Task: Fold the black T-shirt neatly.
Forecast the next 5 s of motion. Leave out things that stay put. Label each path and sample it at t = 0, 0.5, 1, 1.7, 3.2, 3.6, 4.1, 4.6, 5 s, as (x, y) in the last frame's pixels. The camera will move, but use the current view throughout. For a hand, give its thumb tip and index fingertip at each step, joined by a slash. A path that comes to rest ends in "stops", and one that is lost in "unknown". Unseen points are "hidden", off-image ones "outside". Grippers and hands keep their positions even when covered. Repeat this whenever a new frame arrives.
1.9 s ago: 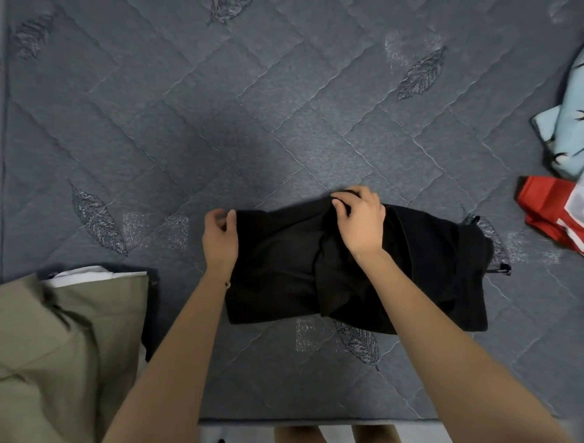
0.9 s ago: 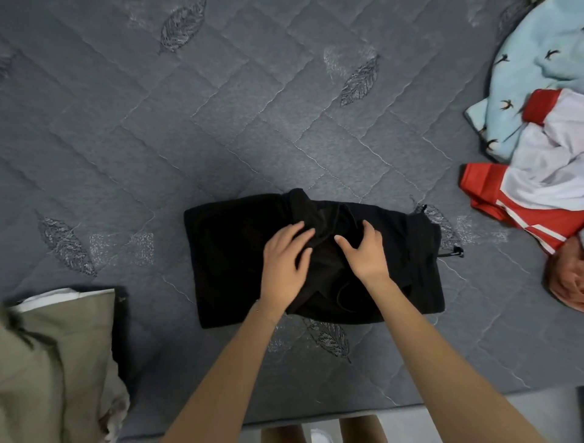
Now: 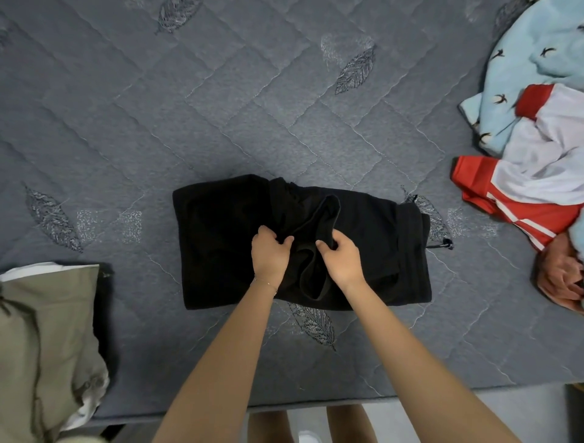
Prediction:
black T-shirt with yellow print: (303, 247) (300, 244) (294, 246) (300, 244) (294, 245) (304, 247) (309, 247) (311, 247) (347, 246)
left hand: (290, 236)/(277, 237) (290, 236)/(291, 241) (267, 227)/(270, 224) (196, 209)/(189, 193) (158, 261)/(161, 272) (217, 266)/(197, 242) (310, 279)/(301, 237) (371, 257)/(365, 239) (421, 225)/(425, 218)
right hand: (319, 241)/(314, 239) (308, 240)/(299, 242) (288, 237)/(273, 223) (263, 237)/(269, 212) (254, 272)/(254, 265) (274, 267)/(279, 243) (377, 257)/(418, 230) (389, 247)/(393, 241) (422, 220)/(427, 220)

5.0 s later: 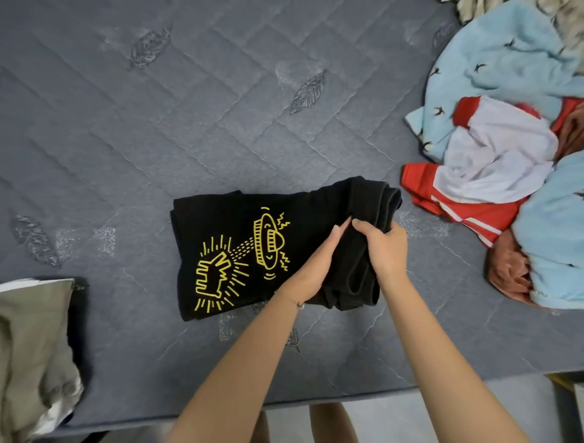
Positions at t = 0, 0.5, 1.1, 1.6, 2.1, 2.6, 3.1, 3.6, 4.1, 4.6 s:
black T-shirt with yellow print: (287, 248) (231, 254) (218, 253) (218, 246) (223, 245) (218, 247) (221, 255) (219, 258) (199, 228) (201, 205)
left hand: (346, 225)/(357, 220) (218, 240)/(211, 230) (193, 255)/(162, 242) (252, 214)/(251, 192) (263, 188)/(260, 188) (227, 225)/(226, 206) (193, 270)/(161, 264) (189, 288)/(195, 286) (146, 233)/(175, 234) (217, 225)/(201, 204)
right hand: (353, 222)/(357, 221) (222, 267)/(222, 245) (239, 262)/(256, 231) (272, 258)/(282, 259) (273, 275)/(275, 274) (263, 246)/(286, 216) (261, 280)/(281, 262) (266, 278)/(273, 281) (272, 217)/(260, 222) (231, 215)/(242, 191)

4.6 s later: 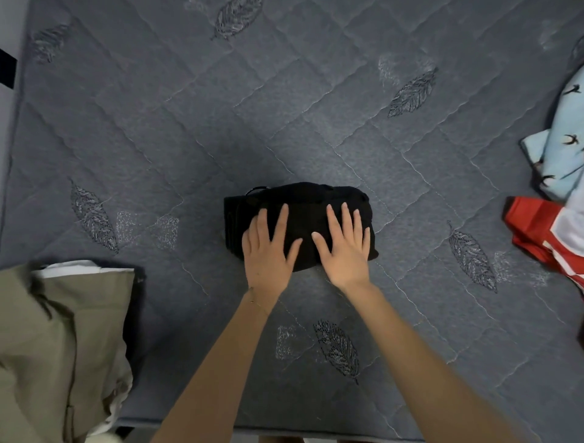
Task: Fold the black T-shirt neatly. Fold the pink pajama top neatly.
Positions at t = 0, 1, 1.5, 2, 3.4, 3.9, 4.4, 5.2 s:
black T-shirt with yellow print: (301, 224) (300, 237) (286, 243) (156, 309) (35, 343) outside stops
left hand: (298, 239)/(283, 211) (254, 219)/(254, 228) (192, 251)/(204, 239) outside outside outside outside outside
right hand: (317, 232)/(331, 204) (331, 223)/(329, 228) (339, 251)/(345, 251) (118, 399)/(136, 404) outside/(5, 323) outside outside outside

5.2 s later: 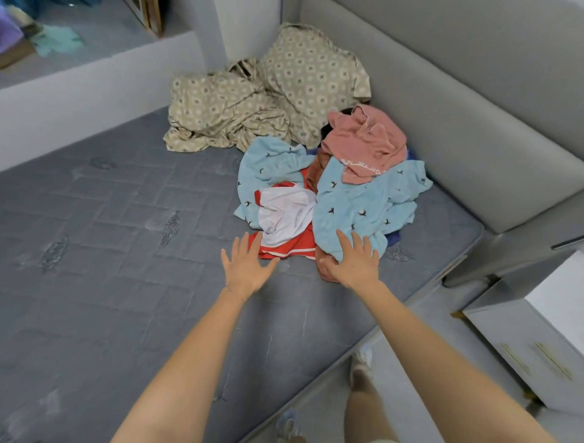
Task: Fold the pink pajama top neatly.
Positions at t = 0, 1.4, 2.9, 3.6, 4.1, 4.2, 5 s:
pink pajama top: (365, 142) (356, 150) (200, 270) (108, 322) (107, 364) (115, 371) (169, 389)
left hand: (277, 256)/(259, 231) (356, 173)/(348, 163) (111, 216)/(118, 235) outside outside (14, 382)/(4, 405) (110, 393)/(109, 390)
right hand: (323, 256)/(339, 228) (368, 176)/(373, 164) (172, 196)/(174, 201) outside (38, 351)/(35, 357) (60, 362)/(59, 368) (150, 377)/(162, 349)

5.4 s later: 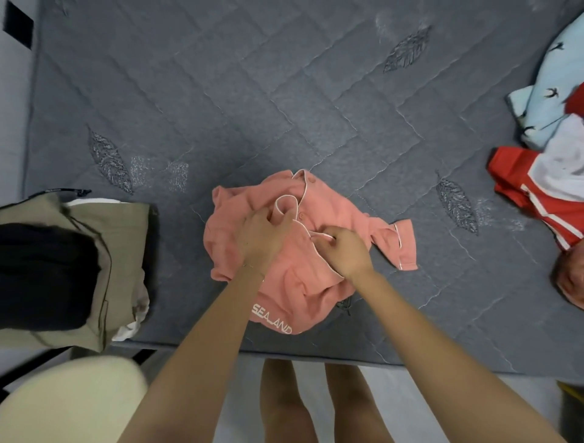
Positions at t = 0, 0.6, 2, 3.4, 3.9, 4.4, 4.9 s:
pink pajama top: (287, 251) (302, 240) (325, 133) hidden (242, 73) (255, 170) (263, 155)
left hand: (289, 208)/(276, 227) (298, 122)/(323, 127) outside unknown
right hand: (315, 238)/(319, 246) (350, 148)/(345, 167) outside unknown

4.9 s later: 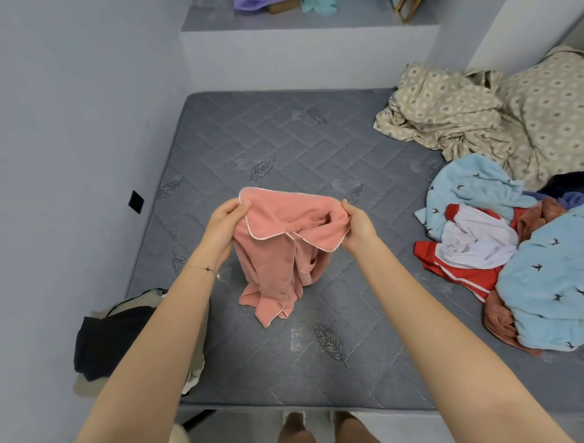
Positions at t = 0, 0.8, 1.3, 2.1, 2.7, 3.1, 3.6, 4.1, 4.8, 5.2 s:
pink pajama top: (285, 251) (289, 251) (292, 251) (278, 245) (275, 247) (284, 252) (300, 262) (390, 336) (341, 292) (344, 287)
left hand: (251, 204)/(257, 205) (243, 217)/(249, 200) (259, 231)/(258, 222) (251, 188)/(258, 188) (247, 188)/(250, 189) (258, 226)/(259, 220) (275, 201)/(263, 209) (319, 240)/(290, 266) (311, 225)/(307, 231) (328, 242)/(329, 229)
right hand: (339, 204)/(323, 209) (336, 210)/(334, 198) (346, 202)/(342, 195) (313, 240)/(320, 221) (314, 236)/(315, 231) (321, 219)/(328, 225) (351, 236)/(372, 247) (440, 247)/(468, 264) (368, 235)/(376, 246) (366, 247)/(374, 237)

